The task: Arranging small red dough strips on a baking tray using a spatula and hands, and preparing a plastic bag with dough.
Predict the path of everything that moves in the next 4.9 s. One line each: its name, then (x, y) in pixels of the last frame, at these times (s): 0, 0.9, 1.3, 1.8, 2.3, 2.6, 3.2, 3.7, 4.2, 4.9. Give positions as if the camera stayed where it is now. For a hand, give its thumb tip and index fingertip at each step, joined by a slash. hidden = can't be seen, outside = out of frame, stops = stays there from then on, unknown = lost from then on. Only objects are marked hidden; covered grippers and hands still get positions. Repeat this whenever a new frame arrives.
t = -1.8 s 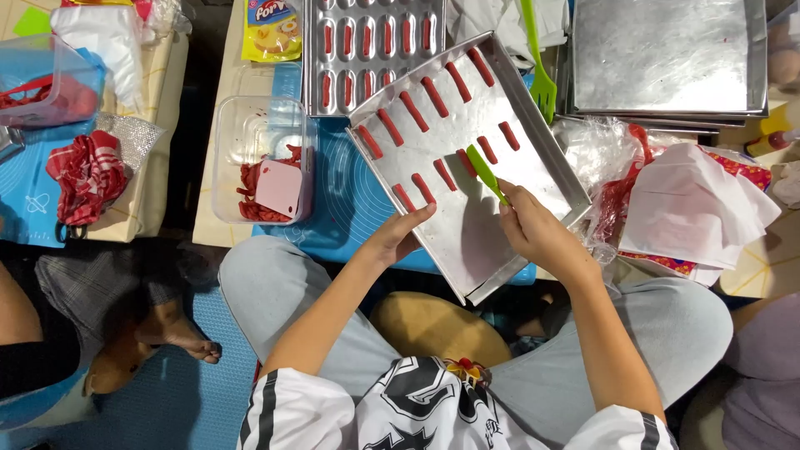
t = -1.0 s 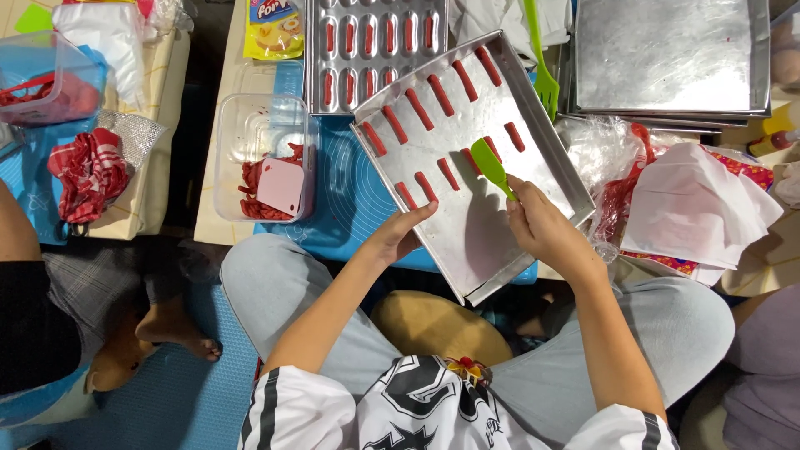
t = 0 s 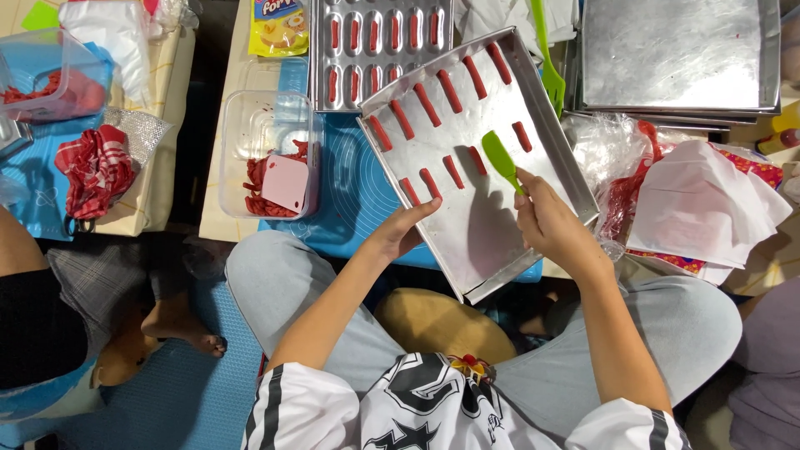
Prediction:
metal baking tray with red dough strips: (478, 164) (479, 186) (484, 197) (488, 198) (479, 184) (483, 186) (487, 188) (488, 190) (477, 177) (482, 184)
small green silicone spatula: (515, 183) (590, 211) (568, 202) (529, 215) (496, 258) (493, 256) (521, 259) (540, 221) (525, 240) (564, 212)
left hand: (433, 205)/(441, 198) (408, 176)/(411, 168) (416, 185)/(433, 193) (415, 188)/(437, 195) (399, 169)/(429, 172) (395, 181)/(419, 185) (394, 183)/(419, 185) (398, 184)/(421, 187) (388, 173)/(412, 174) (405, 177)/(437, 161)
right hand: (525, 199)/(519, 176) (593, 206)/(572, 189) (530, 196)/(522, 188) (509, 207)/(499, 199) (495, 249)/(476, 242) (494, 246)/(471, 237) (503, 259)/(482, 249) (524, 222)/(510, 205) (513, 237)/(503, 230) (543, 217)/(539, 200)

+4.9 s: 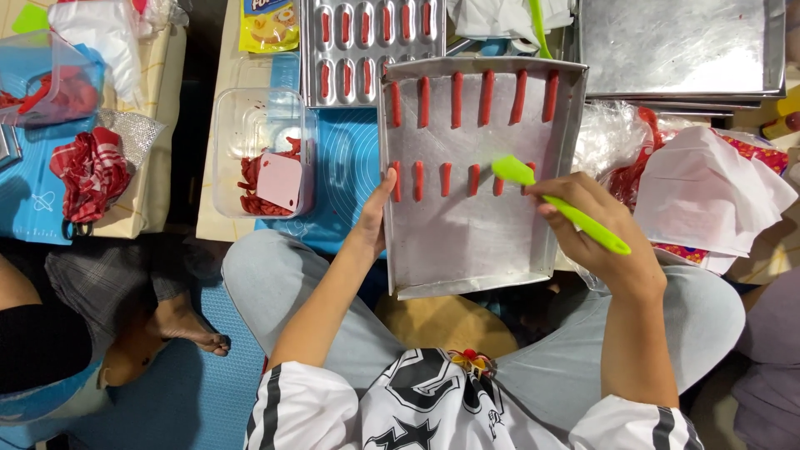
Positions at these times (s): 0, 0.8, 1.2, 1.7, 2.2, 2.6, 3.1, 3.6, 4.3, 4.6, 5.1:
metal baking tray with red dough strips: (476, 177) (428, 138) (353, 97) (368, 97) (377, 100) (381, 105) (378, 106) (383, 110) stops
small green silicone spatula: (558, 204) (669, 178) (495, 193) stops
clear plastic piping bag with red dough: (625, 184) (625, 184) (625, 184) (638, 187) (625, 181) (632, 172) (677, 180) (702, 188) (574, 179) (575, 179) (585, 182)
left hand: (398, 173)/(431, 156) (322, 147)/(348, 166) (257, 113)/(276, 108) (300, 162)/(277, 125) (276, 138)/(287, 104) (281, 137)/(298, 112) (278, 138)/(296, 113) (284, 137)/(303, 121) (291, 117)/(300, 117) (290, 130)/(300, 123) (288, 118)/(305, 117)
right hand: (537, 209)/(532, 192) (677, 185)/(663, 171) (501, 210)/(493, 193) (624, 183)/(627, 173) (605, 193)/(632, 173) (620, 180)/(644, 164) (671, 190)/(758, 137) (672, 213)/(689, 144) (564, 174)/(553, 178) (558, 169)/(550, 186) (571, 165)/(549, 188)

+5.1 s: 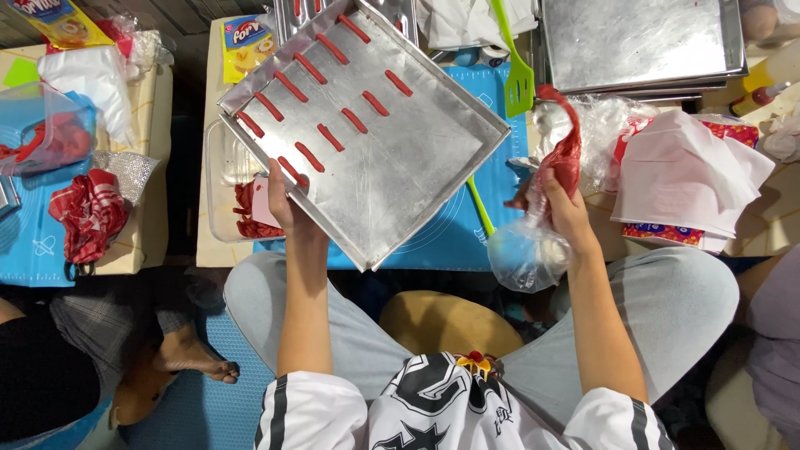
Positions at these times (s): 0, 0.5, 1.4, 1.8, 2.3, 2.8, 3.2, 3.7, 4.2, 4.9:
left hand: (268, 147)/(287, 144) (273, 148)/(282, 145) (273, 150)/(281, 148) (273, 163)/(285, 151) (273, 151)/(280, 152) (272, 156)/(282, 147) (272, 148)/(282, 144) (272, 146)/(281, 146) (274, 150)/(282, 152) (275, 155)/(288, 149)
right hand: (551, 164)/(533, 189) (592, 158)/(550, 174) (601, 155)/(549, 155) (595, 161)/(565, 187) (554, 171)/(542, 159) (553, 192)/(557, 187) (601, 156)/(552, 145) (576, 170)/(557, 168) (592, 167)/(563, 182) (606, 164)/(534, 157)

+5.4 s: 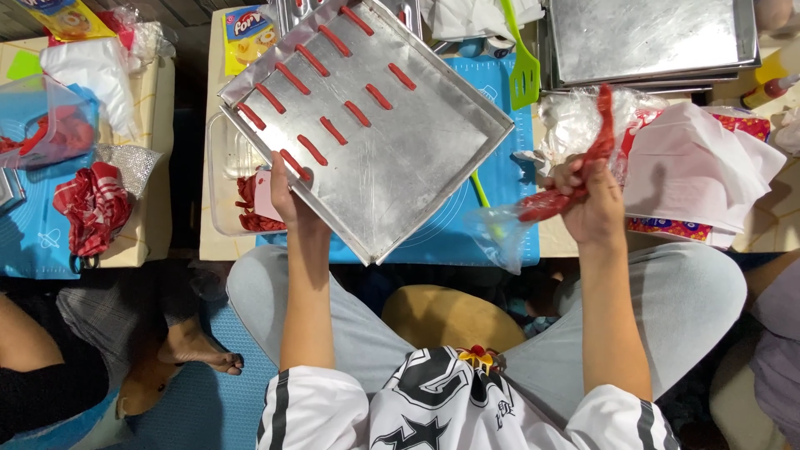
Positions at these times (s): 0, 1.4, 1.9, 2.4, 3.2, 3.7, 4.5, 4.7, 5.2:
metal baking tray with red dough strips: (368, 122) (366, 37) (350, 20) (353, 23) (353, 51) stops
small green silicone spatula: (481, 194) (481, 194) (481, 194) (481, 194) (481, 194) (481, 194) (526, 174) (532, 185) (532, 185)
clear plastic piping bag with red dough: (571, 190) (636, 196) (620, 181) (611, 190) (559, 202) (467, 206) (458, 207) stops
left hand: (273, 145)/(285, 141) (315, 77)/(339, 78) (334, 73)/(354, 71) (338, 81)/(342, 97) (378, 139)/(377, 133) (421, 214)/(429, 209) (440, 208)/(437, 213) (455, 197)/(452, 200) (453, 208)/(445, 189)
right hand: (606, 160)/(576, 166) (706, 159)/(666, 166) (667, 147)/(630, 157) (654, 155)/(610, 169) (595, 158)/(561, 170) (475, 156)/(476, 161) (514, 192)/(514, 162) (459, 259)/(457, 203) (473, 219)/(476, 217)

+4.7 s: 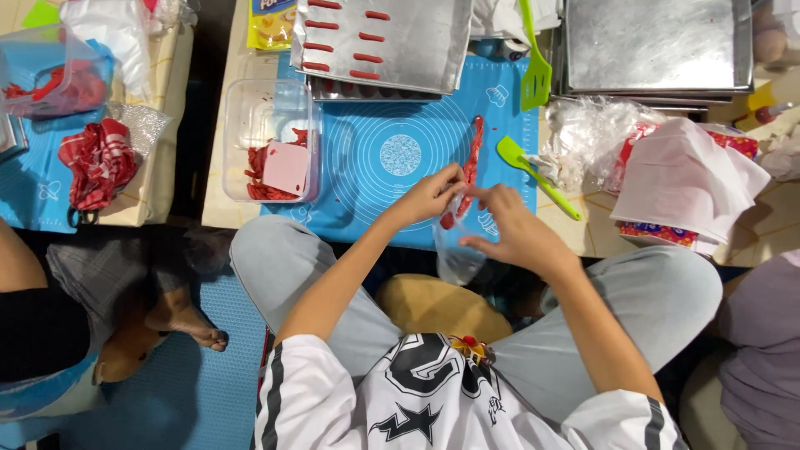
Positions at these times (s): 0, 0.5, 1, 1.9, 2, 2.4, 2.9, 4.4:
small green silicone spatula: (539, 179) (539, 179) (539, 179) (539, 179) (539, 179) (539, 179) (538, 176) (522, 185)
clear plastic piping bag with red dough: (465, 202) (466, 201) (475, 197) (466, 167) (475, 149) (482, 170) (485, 169) (499, 160)
left hand: (463, 186)/(459, 189) (460, 196)/(452, 177) (478, 223)/(462, 184) (429, 136)/(438, 134) (428, 123)/(434, 133) (443, 172)/(438, 174) (449, 182)/(439, 169) (464, 212)/(474, 211)
right hand: (462, 245)/(465, 190) (477, 209)/(480, 208) (496, 167)/(491, 180) (508, 151)/(506, 156) (525, 129)/(522, 130) (508, 173)/(507, 168) (543, 181)/(550, 172) (524, 193)/(509, 174)

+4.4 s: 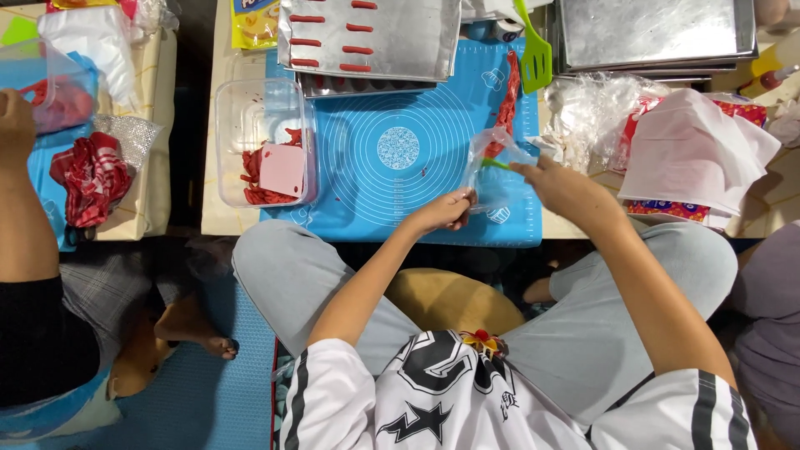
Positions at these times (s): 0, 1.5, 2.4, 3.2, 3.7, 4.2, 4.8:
small green silicone spatula: (525, 172) (505, 191) (524, 146) (496, 169) (517, 145) stops
clear plastic piping bag with red dough: (499, 148) (496, 139) (498, 138) (459, 161) (473, 147) (481, 143) (485, 145)
left hand: (466, 203)/(476, 201) (476, 207)/(480, 219) (490, 221)/(487, 233) (448, 145)/(455, 145) (441, 147)/(477, 161) (489, 196)/(489, 201) (462, 157)/(454, 160)
right hand: (527, 180)/(510, 161) (512, 206)/(499, 173) (522, 153)/(533, 168) (500, 167)/(502, 165) (523, 143)/(530, 139) stops

